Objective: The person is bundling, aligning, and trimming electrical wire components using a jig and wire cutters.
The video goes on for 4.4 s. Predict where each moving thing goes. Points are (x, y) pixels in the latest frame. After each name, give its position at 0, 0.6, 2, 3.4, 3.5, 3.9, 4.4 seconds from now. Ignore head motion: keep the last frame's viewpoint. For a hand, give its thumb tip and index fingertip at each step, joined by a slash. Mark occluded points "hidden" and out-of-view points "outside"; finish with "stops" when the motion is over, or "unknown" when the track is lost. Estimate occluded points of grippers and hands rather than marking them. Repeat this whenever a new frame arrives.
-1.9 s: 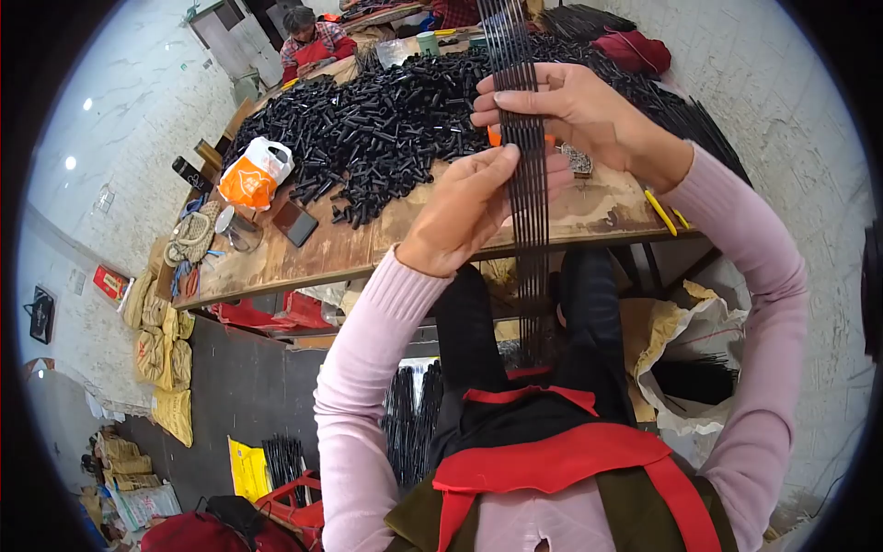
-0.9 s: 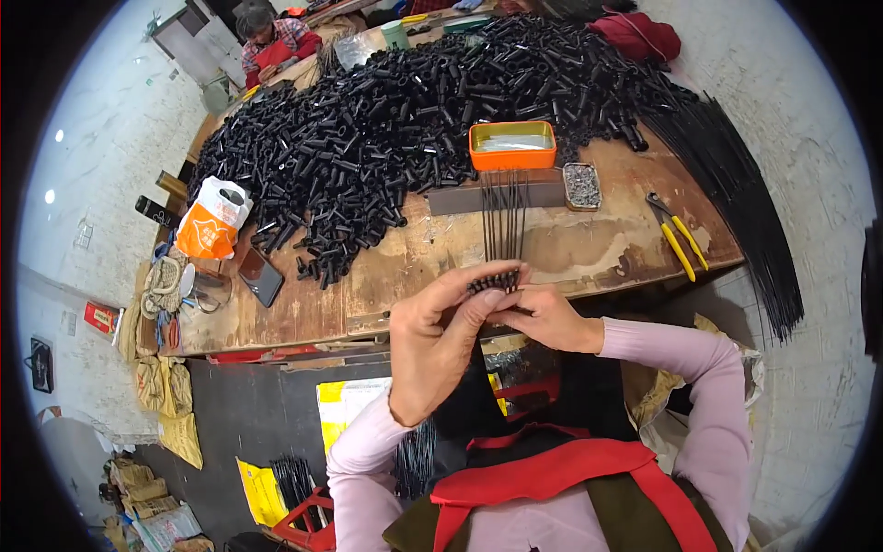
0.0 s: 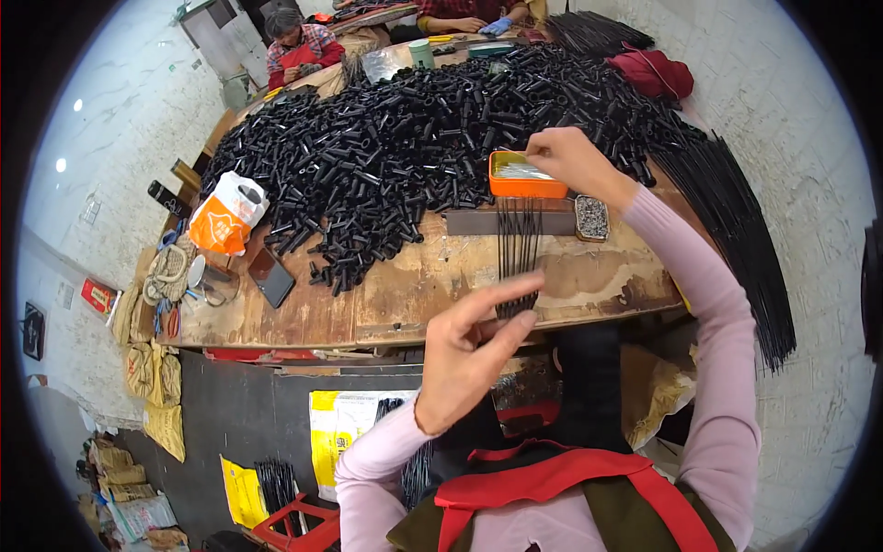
bundle of black umbrella ribs: (517, 269) (516, 310) (512, 321) (516, 294) stops
thin silver wire: (517, 153) (550, 269) (538, 282) (522, 393) stops
thin silver wire: hidden hidden hidden (515, 157) (520, 166) (532, 196) (530, 199)
left hand: (524, 322)/(532, 283) (515, 281)/(520, 257) (516, 299)/(522, 266) unknown
right hand: (536, 162)/(534, 155) (590, 295)/(544, 270) (607, 292)/(587, 270) (539, 159)/(542, 156) (542, 179)/(544, 174) (550, 206)/(546, 199) (556, 211)/(545, 201)

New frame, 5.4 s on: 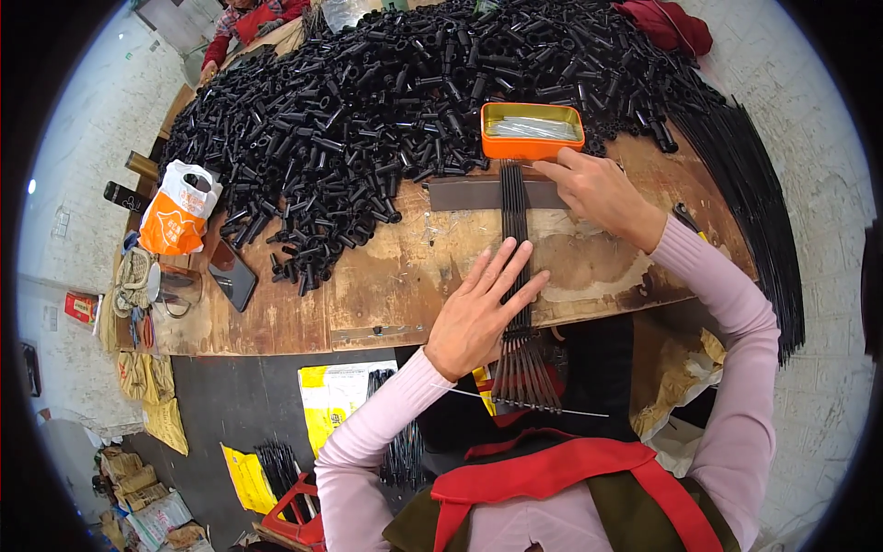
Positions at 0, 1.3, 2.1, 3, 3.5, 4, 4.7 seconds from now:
bundle of black umbrella ribs: (517, 283) (518, 300) (515, 342) hidden hidden (515, 343) (515, 307)
thin silver wire: (527, 406) (526, 431) (489, 509) hidden hidden (501, 512) (562, 379)
thin silver wire: (513, 164) (510, 173) (489, 184) hidden hidden (482, 185) (506, 184)
thin silver wire: hidden (514, 119) (520, 174) (517, 177) (507, 176) (511, 175) (529, 179)
left hand: (498, 306)/(547, 271) (496, 316)/(547, 279) (488, 330)/(544, 294) unknown
right hand: (566, 185)/(541, 165) (535, 120)/(533, 116) (564, 185)/(540, 170) (545, 178)/(539, 172) (535, 177)/(530, 171) (547, 174)/(543, 168) (531, 393)/(500, 376)

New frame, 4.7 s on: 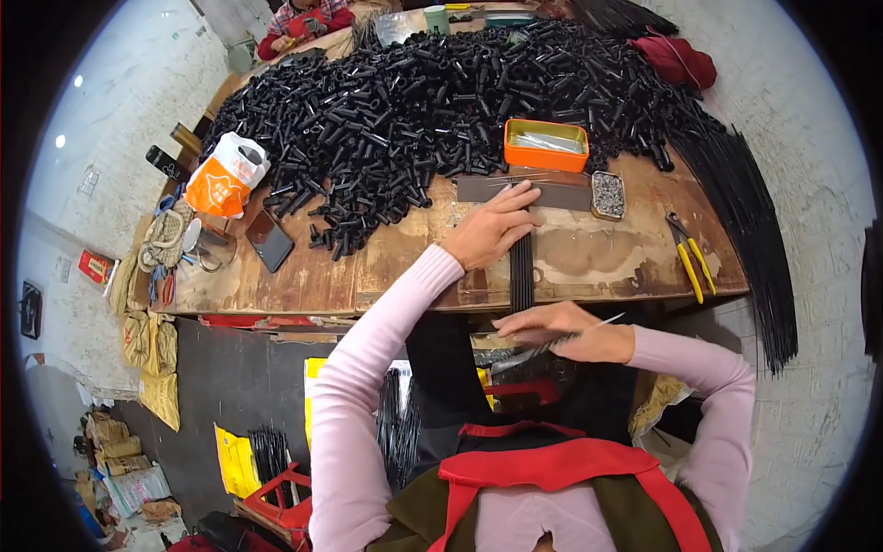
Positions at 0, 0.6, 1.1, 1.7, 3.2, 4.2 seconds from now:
bundle of black umbrella ribs: (521, 283) (572, 221) (632, 313) (529, 338) (528, 315) (526, 464)
thin silver wire: (521, 184) hidden hidden hidden hidden (473, 361)
thin silver wire: (541, 181) hidden hidden hidden hidden (467, 355)
black plastic notched cap: hidden hidden hidden hidden (423, 184) (387, 357)
left hand: (529, 236)/(541, 219) (563, 286)/(564, 291) (574, 311)/(572, 269) (512, 415)/(515, 398) (438, 197)/(430, 187) (408, 336)/(417, 331)
right hand: (531, 353)/(505, 335) (660, 53)/(634, 38) (643, 101)/(626, 163) (524, 354)/(514, 353) (512, 330)/(513, 326) (490, 405)/(487, 403)

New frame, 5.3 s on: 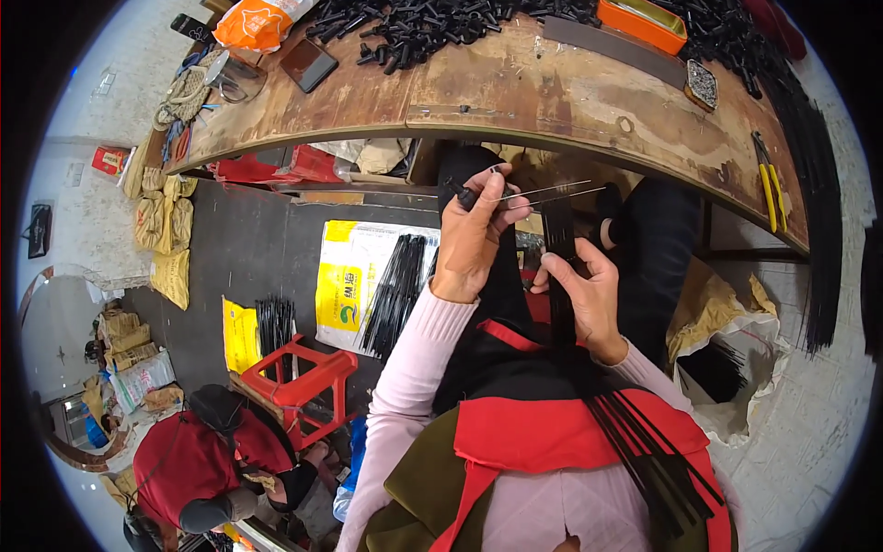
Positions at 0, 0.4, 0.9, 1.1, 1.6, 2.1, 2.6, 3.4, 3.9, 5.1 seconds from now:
thin silver wire: (544, 189) (549, 194) (555, 196) (558, 196) (560, 196) (563, 194) (563, 193) (566, 192) (562, 189) (537, 199)
black plastic tube runner: (495, 170) (496, 163) (512, 181) (511, 180) (519, 177) (524, 179) (526, 181) (529, 183) (528, 185) (521, 189)
black plastic notched cap: (464, 195) (456, 180) (470, 202) (469, 202) (475, 197) (477, 198) (474, 201) (477, 202) (472, 202) (476, 216)
left hand: (491, 175)/(503, 172) (488, 157)/(491, 154) (505, 187)/(518, 185) (507, 190)/(514, 187) (513, 186)/(523, 177) (518, 189)/(524, 178) (518, 189)/(519, 165) (521, 193)/(528, 183) (520, 197)/(526, 184) (517, 214)/(523, 190)
right hand: (548, 256)/(543, 252) (541, 263)/(540, 257) (548, 262)/(544, 258) (548, 264)/(543, 255) (551, 263)/(546, 255) (552, 260)/(547, 254) (552, 262)/(547, 254) (552, 261)/(547, 253) (547, 260)/(543, 249) (549, 245)/(534, 235)

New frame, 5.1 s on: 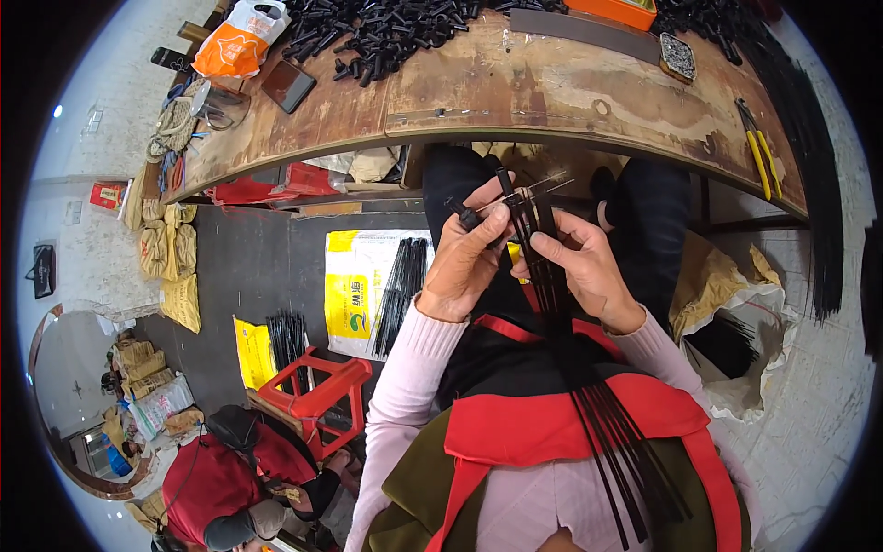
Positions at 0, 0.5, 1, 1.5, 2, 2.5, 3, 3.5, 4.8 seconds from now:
bundle of black umbrella ribs: (566, 345) (566, 346) (564, 351) (567, 349) (563, 349) (562, 356) (563, 357) hidden (492, 238)
black plastic notched cap: (464, 214) (476, 229) (454, 188) (502, 151) (498, 151) (501, 149) (508, 153) (496, 169) (468, 144)
left hand: (502, 208)/(508, 184) (497, 212)/(523, 199) (467, 144)/(497, 123) (506, 173)/(507, 151) (506, 169)/(508, 150) (507, 170)/(502, 146) (511, 178)/(506, 148) (504, 213)/(487, 207) (482, 193)/(481, 163)

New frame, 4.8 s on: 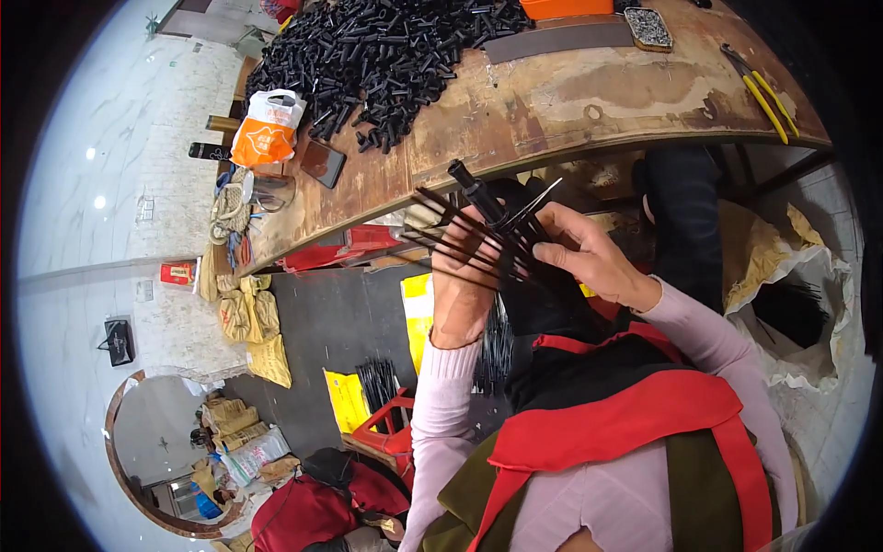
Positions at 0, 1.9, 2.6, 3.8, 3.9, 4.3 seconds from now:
bundle of black umbrella ribs: (517, 269) (537, 238) (524, 253) (529, 263) stops
thin silver wire: (531, 207) (538, 152) (520, 177) (527, 202) (526, 203) (520, 198)
black plastic notched cap: (476, 192) (499, 134) (483, 150) (484, 179) (481, 183) (474, 186)
left hand: (496, 233)/(493, 205) (473, 188)/(501, 169) (522, 211)/(512, 192) (540, 226)/(539, 210) (539, 229)/(538, 213) (531, 223)/(529, 216)
right hand: (535, 252)/(526, 237) (541, 201)/(535, 192) (537, 222)/(536, 203) (545, 235)/(544, 226) (543, 237)/(540, 231) (536, 230)/(506, 227)

